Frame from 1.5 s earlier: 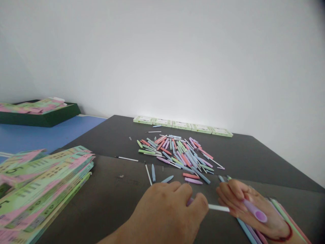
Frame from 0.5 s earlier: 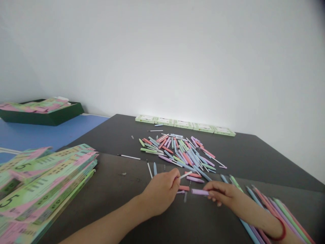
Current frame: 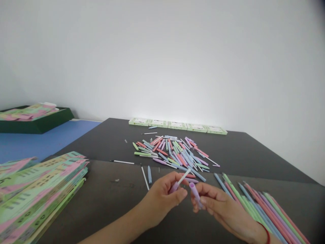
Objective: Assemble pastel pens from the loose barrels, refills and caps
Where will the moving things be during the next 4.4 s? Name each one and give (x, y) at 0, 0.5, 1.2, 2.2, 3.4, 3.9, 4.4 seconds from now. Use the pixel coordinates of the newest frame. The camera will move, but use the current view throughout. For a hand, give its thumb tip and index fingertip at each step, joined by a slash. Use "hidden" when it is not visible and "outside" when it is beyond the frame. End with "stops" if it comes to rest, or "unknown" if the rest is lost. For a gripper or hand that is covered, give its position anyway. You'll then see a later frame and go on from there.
purple pen rear barrel with clip: (196, 195) (177, 184) (177, 185) (173, 181) (178, 187) (175, 184) (189, 175)
purple tapered pen front barrel: (175, 187) (166, 174) (168, 178) (163, 176) (167, 181) (165, 178) hidden
white pen refill: (181, 180) (171, 166) (173, 171) (169, 169) (173, 174) (170, 172) (173, 173)
small purple pen plunger: (173, 195) (173, 195) (173, 195) (172, 196) (183, 173) hidden hidden
left hand: (189, 192)/(189, 192) (182, 178)/(176, 180) (185, 186)/(176, 185) (178, 181)/(172, 180) (183, 189)/(177, 188) (180, 184)/(174, 184) (170, 176)/(169, 182)
right hand: (198, 199)/(193, 200) (182, 207)/(176, 203) (191, 176)/(193, 181) (179, 193)/(173, 190) (183, 177)/(183, 178) (180, 186)/(178, 178) (192, 178)/(189, 186)

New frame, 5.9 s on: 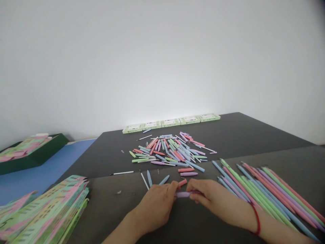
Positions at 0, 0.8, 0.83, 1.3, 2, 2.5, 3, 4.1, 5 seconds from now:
purple pen rear barrel with clip: (192, 195) (192, 199) (192, 199) (190, 202) (194, 192) (195, 191) (193, 194) (186, 203) (189, 198)
purple tapered pen front barrel: (180, 195) (180, 199) (180, 199) (179, 201) (179, 192) (179, 190) (178, 193) (175, 199) (175, 193)
left hand: (173, 198)/(180, 193) (173, 205)/(187, 183) (173, 205)/(187, 183) (175, 209)/(183, 197) (172, 194)/(176, 197) (170, 192)/(175, 194) (171, 196)/(176, 193) (176, 201)/(181, 203) (175, 193)/(173, 194)
right hand: (193, 195)/(191, 198) (191, 200)/(192, 204) (191, 200)/(192, 204) (192, 203)/(196, 213) (196, 197)/(185, 192) (192, 193)/(184, 191) (191, 198)/(180, 192) (185, 204)/(182, 204) (186, 200)/(186, 201)

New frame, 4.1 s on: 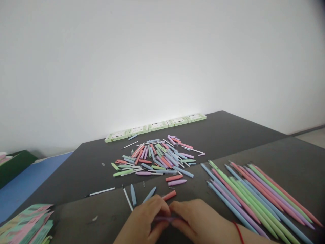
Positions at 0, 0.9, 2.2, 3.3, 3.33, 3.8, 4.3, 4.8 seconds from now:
purple pen rear barrel with clip: (176, 220) (179, 213) (179, 206) hidden hidden hidden hidden hidden
purple tapered pen front barrel: (162, 218) (162, 210) (164, 203) (161, 198) (159, 198) (135, 181) (134, 187) (133, 193)
white pen refill: hidden hidden hidden (177, 202) (176, 202) (173, 197) (174, 200) (170, 205)
left hand: (164, 220)/(169, 222) (161, 210)/(160, 212) (160, 201)/(158, 205) (158, 199)/(156, 200) (158, 199)/(155, 200) (134, 178)/(133, 182) (145, 188)/(149, 187) (160, 198)/(166, 202)
right hand: (174, 222)/(171, 221) (176, 216)/(176, 217) (177, 208)/(177, 212) (176, 207)/(173, 208) (177, 206)/(172, 207) (179, 202)/(179, 210) (179, 203)/(177, 205) (177, 210)/(172, 214)

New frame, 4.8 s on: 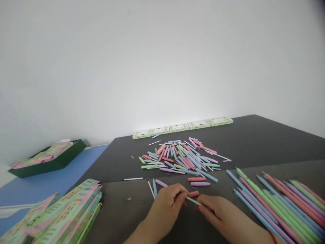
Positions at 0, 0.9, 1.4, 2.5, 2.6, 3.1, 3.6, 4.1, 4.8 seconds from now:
purple pen rear barrel with clip: hidden (207, 210) (205, 207) (205, 209) (204, 209) (206, 208) (213, 207) (213, 209) (219, 212)
white pen refill: (193, 201) (192, 201) (189, 203) (193, 213) (194, 213) (191, 204) (185, 207) (188, 214) (176, 228)
small purple pen plunger: (162, 210) (162, 210) (162, 210) hidden hidden hidden hidden hidden (199, 213)
left hand: (185, 192)/(190, 198) (187, 196)/(185, 202) (179, 202)/(180, 205) (194, 217)/(194, 220) (195, 216)/(195, 219) (188, 203)/(186, 206) (184, 210)/(181, 214) (189, 221)/(187, 223) (183, 191)/(185, 193)
right hand: (200, 207)/(195, 210) (206, 219)/(189, 191) (205, 211)/(196, 179) (205, 211)/(198, 178) (204, 212)/(196, 179) (201, 211)/(190, 179) (211, 204)/(204, 176) (211, 207)/(205, 177) (198, 208)/(191, 203)

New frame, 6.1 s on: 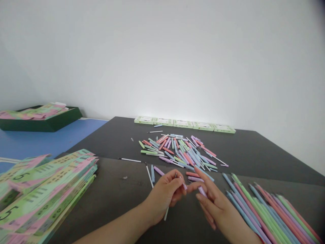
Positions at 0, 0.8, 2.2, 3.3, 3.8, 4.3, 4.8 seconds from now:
purple pen rear barrel with clip: (203, 192) (200, 206) (187, 191) (180, 205) (191, 218) (198, 223) (193, 225)
white pen refill: (167, 213) (188, 200) (178, 195) (178, 192) (182, 208) (175, 214) (182, 221)
left hand: (185, 179)/(182, 184) (193, 210)/(201, 199) (189, 191)/(191, 179) (178, 177)/(193, 180) (177, 187)/(212, 199) (180, 195)/(215, 204) (189, 203)/(227, 211)
right hand: (195, 191)/(193, 170) (197, 213)/(186, 176) (191, 205)/(186, 200) (184, 218)/(181, 222) (191, 218)/(182, 218) (192, 220)/(185, 221) (190, 225)/(179, 224)

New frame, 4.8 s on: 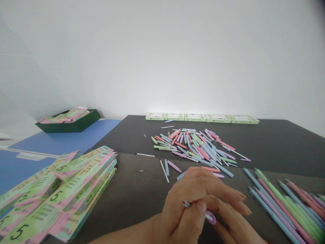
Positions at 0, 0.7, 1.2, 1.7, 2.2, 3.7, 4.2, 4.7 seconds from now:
purple pen rear barrel with clip: (211, 218) (223, 216) (218, 212) (213, 209) (208, 206) (209, 194) (213, 208) hidden
white pen refill: (199, 212) (225, 220) (219, 211) (214, 204) (209, 198) (208, 177) (222, 204) (236, 227)
left hand: (207, 195)/(252, 206) (243, 234)/(254, 203) (225, 219)/(228, 225) (215, 203)/(216, 209) (213, 198)/(211, 205) (201, 168)/(199, 173) (227, 208)/(226, 212) (249, 235)/(238, 232)
right hand: (208, 218)/(196, 215) (215, 215)/(204, 210) (213, 212)/(207, 208) (204, 206)/(204, 209) (204, 208)/(203, 216) (205, 201)/(198, 194) (210, 210)/(201, 205) (214, 219)/(204, 213)

